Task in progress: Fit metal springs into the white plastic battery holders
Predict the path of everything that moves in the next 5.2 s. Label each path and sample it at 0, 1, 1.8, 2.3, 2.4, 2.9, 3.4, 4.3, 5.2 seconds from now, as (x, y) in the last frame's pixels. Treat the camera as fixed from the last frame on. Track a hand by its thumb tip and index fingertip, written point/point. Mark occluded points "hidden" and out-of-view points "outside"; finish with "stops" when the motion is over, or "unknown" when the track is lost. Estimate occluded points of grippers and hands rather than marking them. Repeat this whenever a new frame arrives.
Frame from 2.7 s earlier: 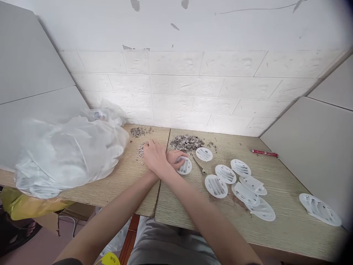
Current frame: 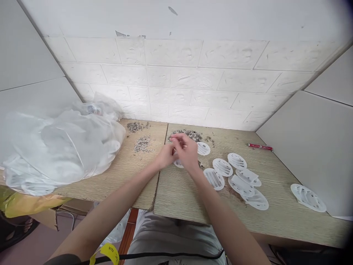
round white plastic battery holder: hidden (180, 154) (181, 153) (184, 147) (184, 146) (181, 145) (182, 147) (182, 146) (178, 143)
small metal spring: (172, 139) (181, 143) (182, 145) (187, 142) (187, 141) (185, 142) (184, 143) (183, 143) hidden
right hand: (173, 140)/(169, 138) (185, 144)/(182, 143) (184, 144)/(184, 146) (188, 139)/(188, 141) (188, 139)/(188, 141) (187, 143)/(187, 146) (186, 144)/(187, 148) (186, 143)/(184, 148) (185, 142)/(182, 146)

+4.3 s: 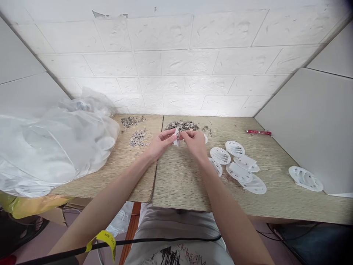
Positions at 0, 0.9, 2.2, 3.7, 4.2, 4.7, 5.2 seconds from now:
round white plastic battery holder: (177, 137) (173, 135) (168, 131) (166, 136) stops
thin metal hand tool: hidden hidden (191, 143) (180, 140) stops
left hand: (177, 136)/(180, 130) (171, 129)/(177, 131) (164, 124)/(169, 127) (162, 125)/(167, 131) (164, 125)/(169, 132) stops
right hand: (182, 134)/(180, 140) (180, 133)/(178, 138) (192, 145)/(192, 146) (176, 139)/(174, 143) (177, 138)/(175, 144) (178, 138)/(177, 145) (177, 139)/(178, 146)

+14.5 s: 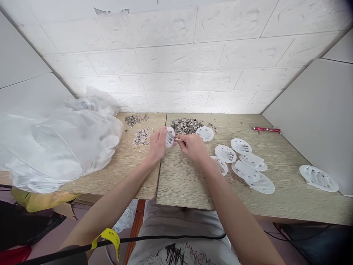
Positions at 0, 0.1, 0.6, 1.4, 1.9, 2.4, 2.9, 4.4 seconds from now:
round white plastic battery holder: (170, 137) (169, 137) (170, 138) (169, 135) (175, 133) (177, 141) (179, 142) (180, 135)
thin metal hand tool: (181, 141) (180, 140) (179, 141) (183, 140) (187, 138) (189, 135) (187, 134) (191, 130)
left hand: (167, 125)/(172, 137) (166, 126)/(171, 137) (167, 127)/(171, 139) (166, 124)/(170, 134) (175, 129)/(174, 128) (178, 138)/(177, 131) (177, 138)/(176, 136) (177, 131)/(179, 127)
right hand: (179, 140)/(175, 142) (178, 140)/(174, 142) (179, 141)/(175, 143) (182, 142)/(182, 147) (188, 139)/(186, 141) (182, 134)/(182, 139) (181, 134)/(182, 138) (184, 129)/(184, 135)

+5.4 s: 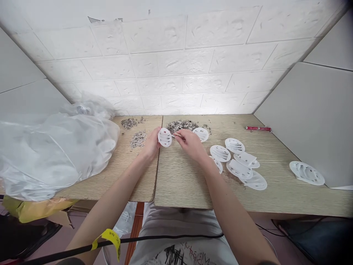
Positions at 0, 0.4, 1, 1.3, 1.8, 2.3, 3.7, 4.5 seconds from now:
right hand: (176, 136)/(174, 137) (176, 136)/(173, 138) (176, 137)/(174, 140) (176, 139)/(175, 143) (176, 137)/(174, 138) (176, 139)/(174, 141) (177, 137)/(174, 138) (176, 140)/(172, 144)

